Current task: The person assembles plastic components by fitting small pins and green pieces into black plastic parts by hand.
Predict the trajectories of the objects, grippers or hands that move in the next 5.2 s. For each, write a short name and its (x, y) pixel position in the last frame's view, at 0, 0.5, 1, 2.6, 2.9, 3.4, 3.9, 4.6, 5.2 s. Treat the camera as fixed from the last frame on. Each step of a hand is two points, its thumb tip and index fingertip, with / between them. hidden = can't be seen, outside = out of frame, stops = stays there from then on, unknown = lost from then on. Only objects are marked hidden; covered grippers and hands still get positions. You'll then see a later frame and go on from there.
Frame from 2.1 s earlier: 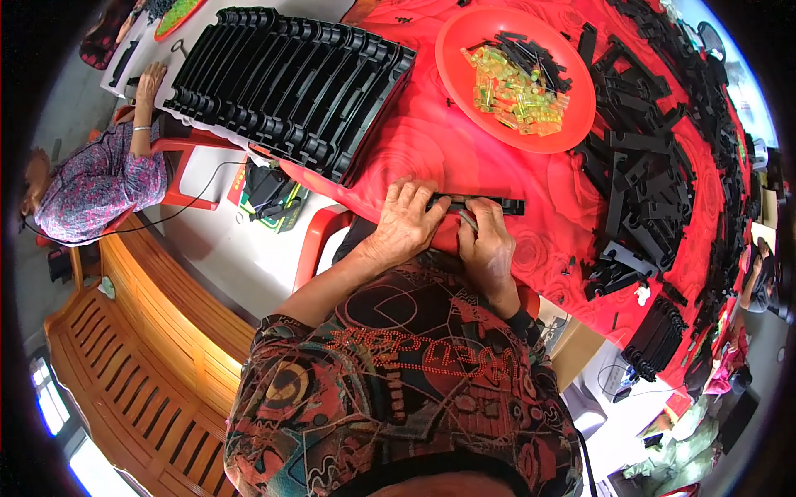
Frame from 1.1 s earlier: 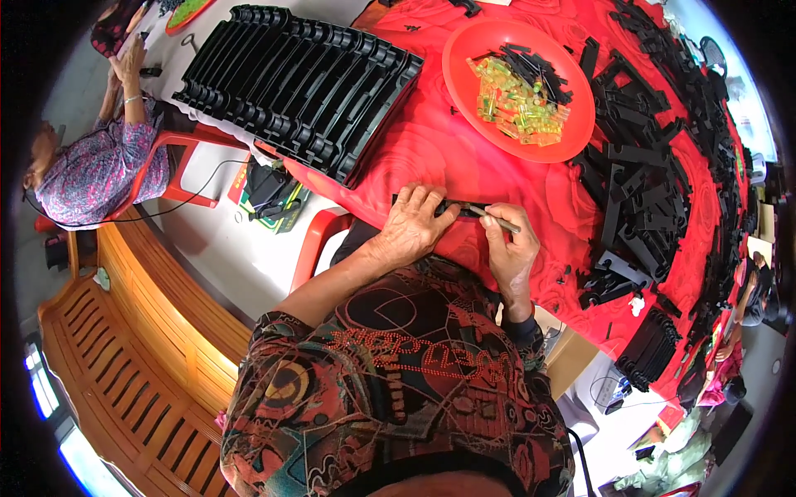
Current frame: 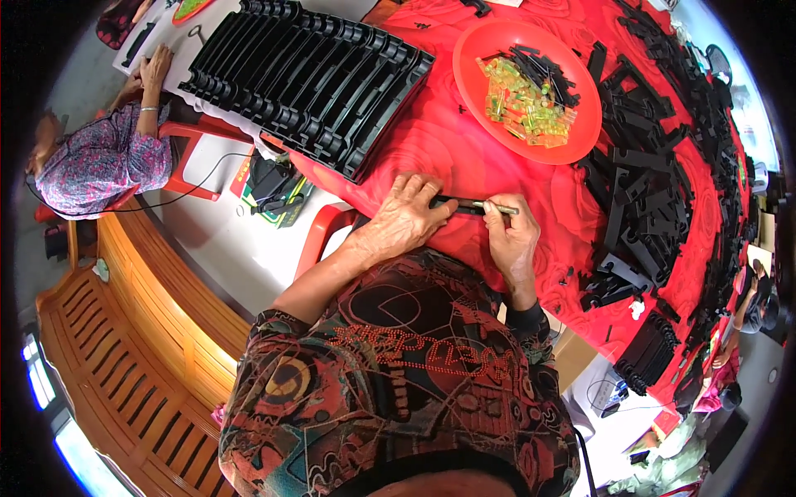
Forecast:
long black plastic part: (458, 205) (458, 204) (461, 201) (468, 187) (465, 188) (470, 187) (470, 187) (461, 187) (462, 188)
thin metal rod tool: (493, 206) (490, 204) (496, 199) (535, 66) (581, 67) (529, 157) (515, 218) (513, 189) (506, 190)
small black plastic strip: hidden hidden hidden (530, 63) (582, 56) (488, 156) (481, 210) (471, 186) (468, 185)
left hand: (441, 221)/(450, 204) (441, 215)/(452, 202) (441, 214)/(451, 201) (452, 204)/(446, 172) (451, 199)/(447, 172) (471, 171)/(474, 155) (469, 212)/(470, 207) (423, 203)/(426, 174) (433, 211)/(438, 184)
right hand: (488, 206)/(494, 203) (482, 203)/(490, 202) (490, 193)/(497, 198) (545, 76)/(544, 67) (569, 67)/(572, 65) (505, 153)/(505, 151) (492, 210)/(499, 212) (488, 184)/(492, 188) (486, 180)/(491, 187)

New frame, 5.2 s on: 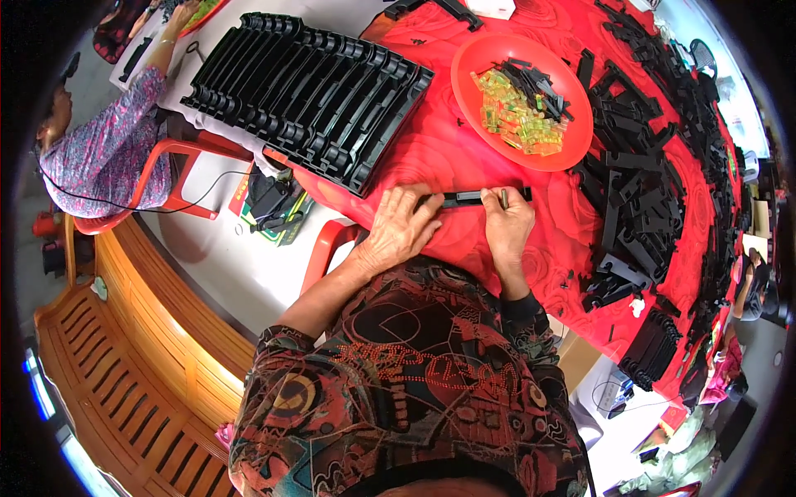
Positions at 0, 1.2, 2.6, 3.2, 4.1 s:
long black plastic part: (463, 199) (469, 198) (471, 214) stops
thin metal rod tool: (504, 199) (497, 197) (501, 213) (502, 208) (497, 214)
left hand: (435, 223)/(439, 196) (441, 215)/(462, 196) (444, 229)/(461, 212) (447, 224)/(464, 210) (447, 237)/(452, 208)
right hand: (485, 190)/(490, 197) (483, 194)/(494, 200) (486, 208)/(495, 215) (488, 206)/(498, 213) (481, 210)/(493, 215)

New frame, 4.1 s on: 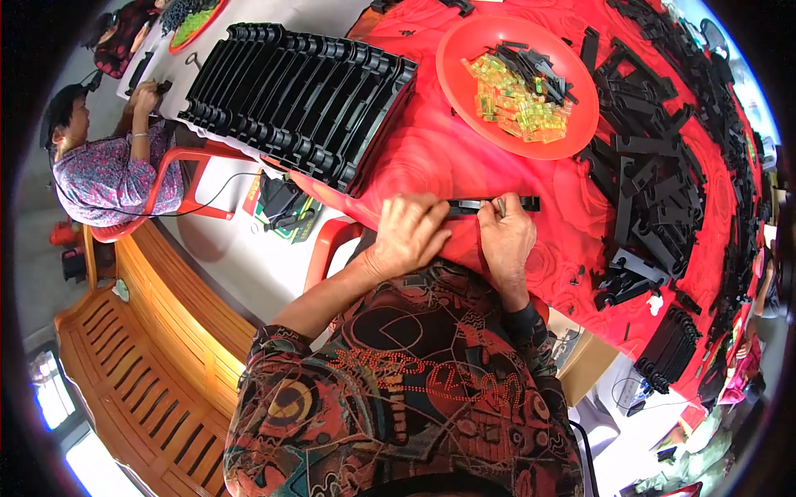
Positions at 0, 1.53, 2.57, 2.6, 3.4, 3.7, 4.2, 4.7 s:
long black plastic part: (470, 206) (475, 196) (478, 192) (479, 191) (475, 195) stops
thin metal rod tool: (500, 207) (517, 209) (516, 200) (517, 199) (528, 205) (536, 216) (523, 205) (492, 197)
left hand: (446, 233)/(448, 203) (475, 231)/(480, 200) (483, 228)/(483, 197) (483, 228)/(482, 197) (462, 216)/(462, 184) (442, 219)/(436, 183) (450, 219)/(460, 200) (445, 218)/(457, 200)
right hand: (483, 204)/(496, 208) (494, 206)/(492, 194) (496, 198)/(499, 192) (496, 198)/(499, 191) (512, 201)/(518, 207) (518, 203)/(517, 203) (514, 203)/(509, 198) (483, 202)/(489, 191)

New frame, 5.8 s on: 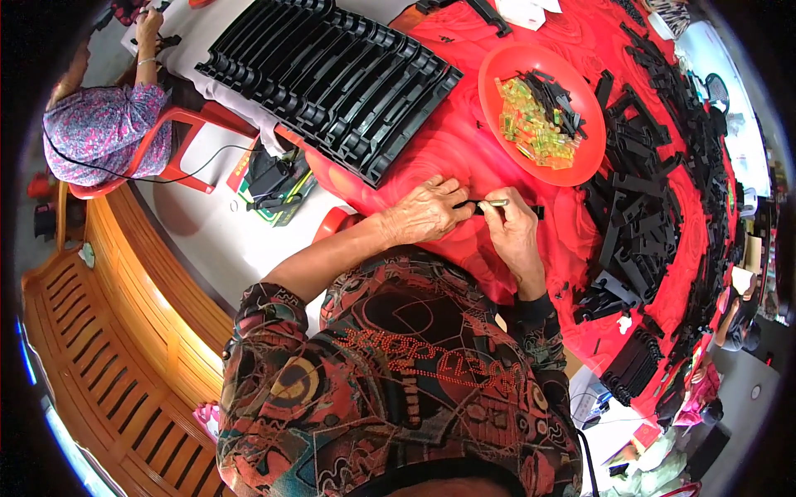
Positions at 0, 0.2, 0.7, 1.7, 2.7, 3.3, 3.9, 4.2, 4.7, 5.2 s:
thin metal rod tool: (493, 204) (488, 204) (551, 216) (524, 213) (520, 207) (546, 231) (532, 221) (516, 214) stops
left hand: (455, 220)/(466, 207) (454, 222)/(463, 212) (459, 223)/(469, 206) (464, 222)/(483, 206) (466, 223)/(487, 209) (466, 218)/(468, 207) (461, 232)/(470, 212) (455, 225)/(470, 209) (456, 224)/(469, 210) (458, 226)/(459, 207)
right hand: (486, 204)/(493, 201) (483, 204)/(490, 202) (543, 213)/(545, 210) (517, 209)/(526, 210) (513, 202)/(522, 209) (547, 223)/(549, 230) (535, 217)/(532, 216) (518, 209)/(520, 206) (515, 200)/(519, 203) (514, 203)/(519, 206)

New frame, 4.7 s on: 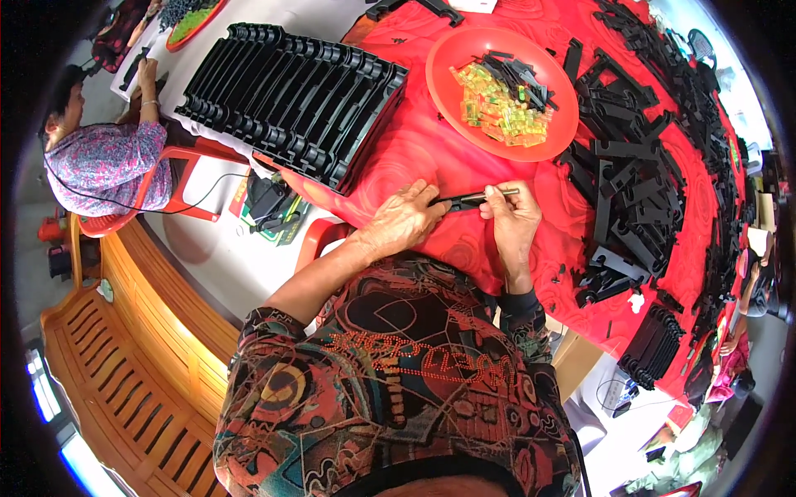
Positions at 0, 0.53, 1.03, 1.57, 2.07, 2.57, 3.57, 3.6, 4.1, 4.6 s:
long black plastic part: (451, 203) (448, 204) (444, 205) (471, 205) (437, 170) (265, 84) (266, 75) stops
thin metal rod tool: (490, 195) (493, 196) (509, 223) (508, 223) (508, 221) (507, 220) (505, 219) (505, 219) (506, 221) hidden
left hand: (435, 220)/(446, 204) (435, 221)/(432, 202) (426, 220)/(419, 191) (441, 227)/(435, 197) (412, 203)/(392, 173) (270, 101)/(251, 91) unknown
right hand: (491, 186)/(496, 188) (490, 189)/(496, 192) (520, 213)/(520, 218) stops

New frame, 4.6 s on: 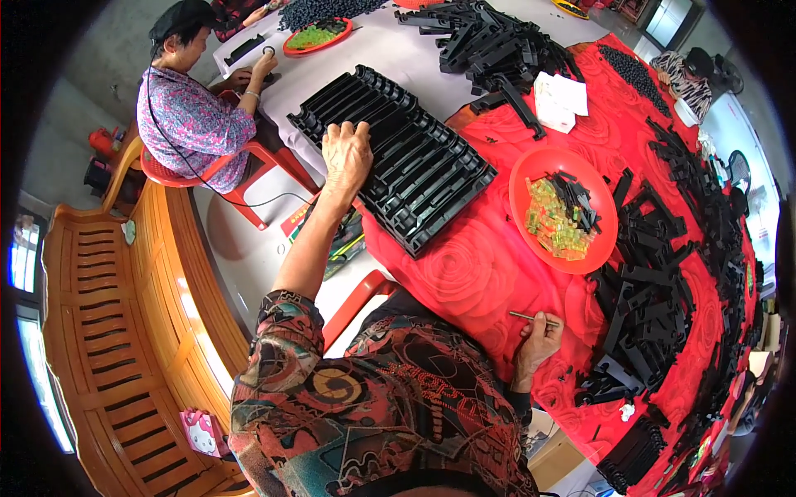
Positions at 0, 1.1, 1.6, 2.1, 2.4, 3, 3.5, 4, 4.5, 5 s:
thin metal rod tool: hidden (541, 337) (612, 374) (648, 397) (578, 355) (530, 346) (591, 304) (564, 222) (535, 214) (531, 178)
long black plastic part: (618, 374) (618, 374) (619, 375) (643, 375) (568, 320) (500, 288) stops
left hand: (366, 137)/(365, 131) (485, 281)/(496, 262) (462, 314)/(487, 282) (465, 312)/(483, 286) (489, 320)/(503, 286) (467, 289)/(479, 269) (471, 292)/(483, 271) (476, 293)/(487, 273) stops

